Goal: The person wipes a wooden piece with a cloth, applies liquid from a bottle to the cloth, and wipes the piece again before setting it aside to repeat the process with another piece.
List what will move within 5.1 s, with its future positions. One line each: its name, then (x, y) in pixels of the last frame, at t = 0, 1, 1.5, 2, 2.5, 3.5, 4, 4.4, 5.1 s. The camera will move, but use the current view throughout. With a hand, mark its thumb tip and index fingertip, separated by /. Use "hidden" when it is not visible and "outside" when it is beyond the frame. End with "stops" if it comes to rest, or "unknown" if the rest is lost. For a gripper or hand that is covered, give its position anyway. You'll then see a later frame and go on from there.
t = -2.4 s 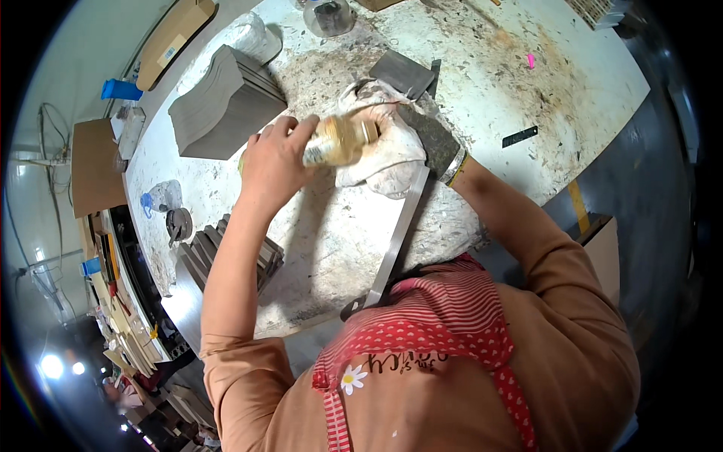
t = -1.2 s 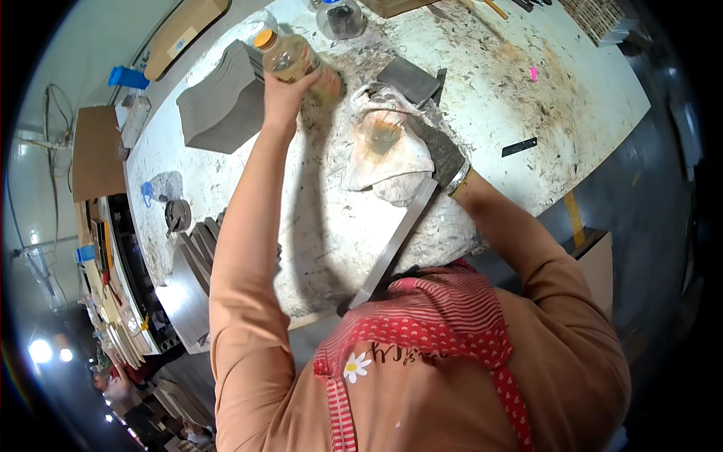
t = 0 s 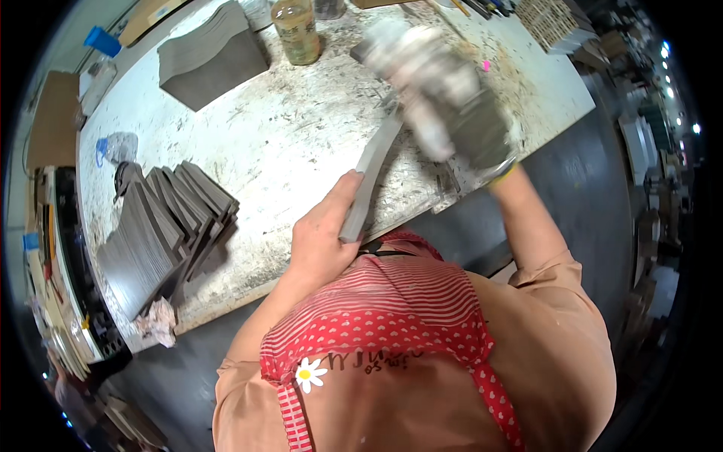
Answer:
stained white cloth: (416, 77) (429, 91) (405, 80) (420, 94) (389, 99) (388, 145) (387, 152) (390, 149) (350, 91)
curved gray wooden piece: (371, 175) (362, 170) (342, 172) (341, 178) (345, 187) (109, 251) (123, 254) stops
curved gray wooden piece: (219, 73) (219, 73) (219, 73) (219, 73) (219, 73) (219, 73) (219, 73) (218, 74) (306, 155)
left hand: (355, 218)/(358, 173) (338, 216)/(342, 176) (322, 202)/(314, 171) (320, 215)/(315, 183) (321, 226)/(317, 193) (68, 263)/(81, 254) (72, 147)/(68, 137) (173, 68)/(170, 85) (310, 181)/(293, 159)
right hand: (416, 97)/(417, 70) (432, 96)/(427, 88) (383, 60)/(375, 45) (405, 73)/(403, 62) (393, 114)/(404, 110) (386, 119)/(385, 110) (390, 126)/(390, 117) (397, 125)/(395, 121) (358, 90)/(340, 68)

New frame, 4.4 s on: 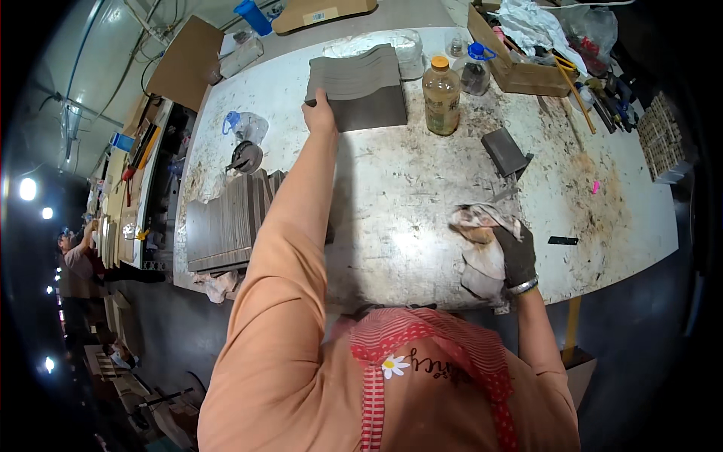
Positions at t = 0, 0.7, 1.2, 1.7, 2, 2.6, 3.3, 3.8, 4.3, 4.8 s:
stained white cloth: (482, 244) (468, 196) (418, 230) (398, 251) (424, 221) (512, 195) (441, 188) (461, 174) (472, 270) (392, 237)
curved gray wooden piece: (361, 112) (413, 222) (425, 241) (460, 198) (424, 239) (427, 226) (420, 236) (434, 221) (425, 223) (408, 195)
left hand: (321, 83)/(313, 94) (406, 246)/(400, 221) (415, 253)/(419, 235) (416, 246)/(419, 231) (424, 248)/(423, 217) (400, 258)/(402, 229) (403, 257)/(404, 229) (403, 253)/(406, 226) (394, 149)/(407, 167) (397, 140)/(413, 167)
right hand: (497, 226)/(497, 220) (475, 197)/(468, 172) (421, 237)/(420, 219) (398, 249)/(387, 226) (426, 226)/(428, 210) (523, 171)/(526, 148) (460, 199)/(458, 179) (478, 182)/(479, 164) (469, 238)/(470, 222) (413, 245)/(396, 227)

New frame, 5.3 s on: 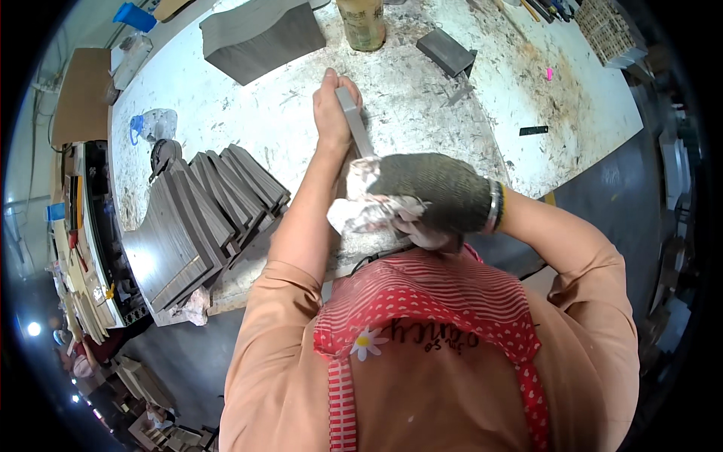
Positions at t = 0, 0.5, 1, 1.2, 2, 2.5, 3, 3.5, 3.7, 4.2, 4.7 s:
stained white cloth: (371, 207) (329, 157) (344, 177) (373, 235) (480, 207) (445, 221) (494, 181) (425, 109) (485, 99) (409, 98) (406, 96)
curved gray wooden piece: (364, 147) (379, 206) (389, 214) (369, 157) (368, 164) (380, 152) (410, 131) (395, 182) (400, 170) (432, 206) (432, 206)
left hand: (330, 66)/(352, 96) (320, 71)/(338, 84) (325, 66)/(343, 90) (324, 65)/(342, 90) (313, 51)/(341, 84) (283, 32)/(327, 65) (367, 127)/(366, 101) (388, 201)/(379, 174) (381, 209)/(372, 184) (369, 191)/(372, 160) (382, 74)/(381, 65)
right hand: (393, 216)/(371, 192) (364, 171)/(337, 147) (380, 191)/(352, 171) (406, 244)/(382, 230) (491, 201)/(497, 172) (426, 224)/(424, 178) (468, 152)/(463, 130) (458, 126)/(436, 103) (472, 79)/(462, 74) (437, 67)/(412, 60) (444, 64)/(415, 64)

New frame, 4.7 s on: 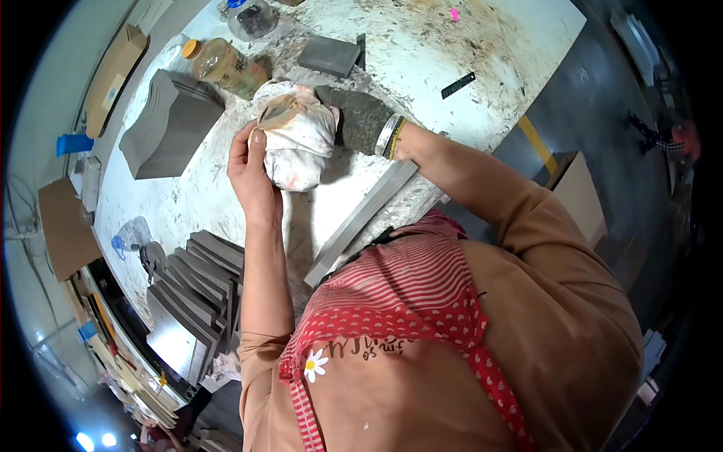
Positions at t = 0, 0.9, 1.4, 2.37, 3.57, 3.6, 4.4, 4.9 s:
plastic bottle with orange cap: (227, 68) (231, 62) (224, 150) (242, 143) (236, 62) stops
stained white cloth: (294, 133) (308, 99) (295, 118) (307, 120) (316, 132) (317, 133) (318, 94) (435, 62)
curved gray wooden piece: (360, 221) (360, 221) (360, 221) (360, 221) (360, 221) (360, 221) (368, 226) (345, 203)
left hand: (259, 129)/(260, 118) (246, 67)/(214, 46) (228, 147)/(236, 114) (247, 146)/(250, 112) (255, 116)/(288, 111) (253, 126)/(281, 119) (324, 266)/(324, 236) (338, 235)/(329, 213)
right hand: (312, 84)/(291, 96) (330, 86)/(307, 87) (312, 118)/(295, 108) (326, 123)/(312, 119) (334, 124)/(318, 118) (333, 119)/(319, 115) (332, 65)/(312, 66) (444, 49)/(437, 31)

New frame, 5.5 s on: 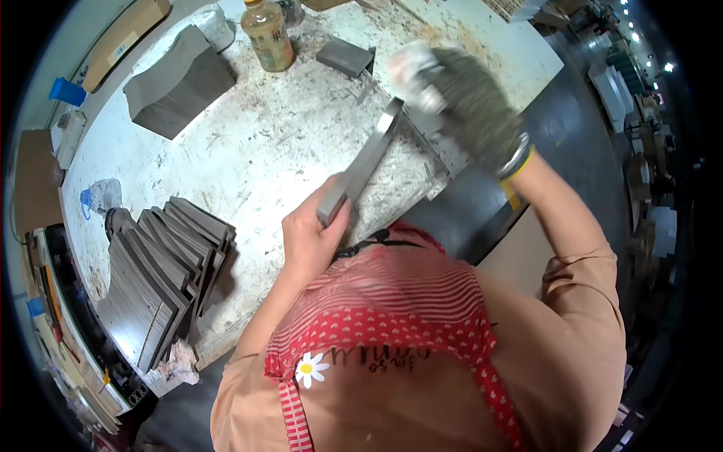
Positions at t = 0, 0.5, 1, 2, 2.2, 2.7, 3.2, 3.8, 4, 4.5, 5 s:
stained white cloth: (415, 75) (374, 107) (291, 189) (289, 235) (306, 191) (320, 145) (319, 209) (263, 185) (331, 223) (301, 208) (406, 116)
curved gray wooden piece: (363, 164) (340, 179) (352, 121) (345, 166) (314, 226) (321, 190) (293, 199) (324, 213) (292, 201) (342, 223) (310, 194)
left hand: (344, 202)/(334, 177) (322, 221)/(314, 195) (311, 217)/(307, 203) (314, 237)/(313, 222) (323, 227)/(314, 213) (244, 164)/(264, 163) (213, 169)/(259, 172) (216, 155)/(255, 163) (215, 161)/(258, 175) (217, 155)/(253, 163) (191, 142)/(235, 154)
right hand: (419, 121)/(399, 84) (397, 118)/(383, 94) (330, 193)/(298, 183) (316, 231)/(288, 231) (336, 211)/(303, 197) (321, 138)/(314, 119) (335, 209)/(304, 214) (308, 196)/(282, 196) (344, 211)/(317, 214) (336, 209)/(303, 214) (412, 104)/(391, 88)

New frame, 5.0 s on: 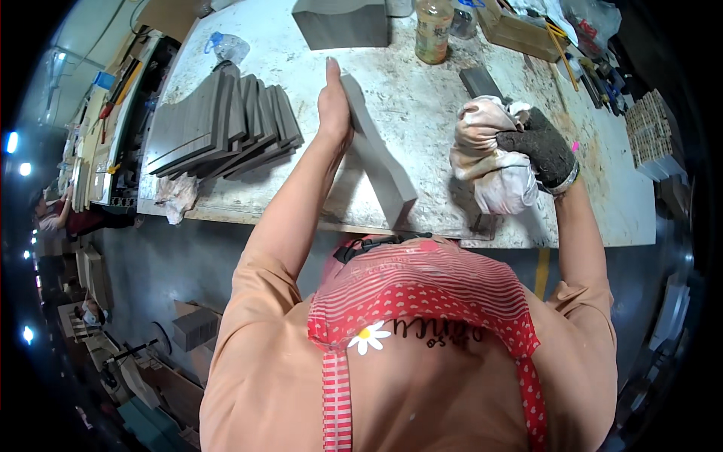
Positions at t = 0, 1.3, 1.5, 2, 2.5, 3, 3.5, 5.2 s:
stained white cloth: (490, 156) (450, 146) (471, 167) (460, 149) (461, 150) (464, 158) (526, 128) (371, 106)
curved gray wooden piece: (378, 156) (176, 124) stops
curved gray wooden piece: (342, 29) (342, 29) (348, 28) (333, 28) (369, 67) (388, 76) (397, 87) (393, 178)
left hand: (327, 57)/(351, 88) outside/(258, 3) (314, 12)/(296, 25) (299, 5)/(287, 10) (316, 45)/(316, 52) (353, 81)/(357, 55) (348, 62)/(354, 56) (362, 87)/(380, 95)
right hand: (501, 149)/(493, 127) (459, 125)/(453, 124) (483, 143)/(475, 145) (473, 134)/(468, 129) (465, 149)/(465, 126) (469, 154)/(471, 136) (536, 118)/(534, 105) (385, 137)/(371, 116)

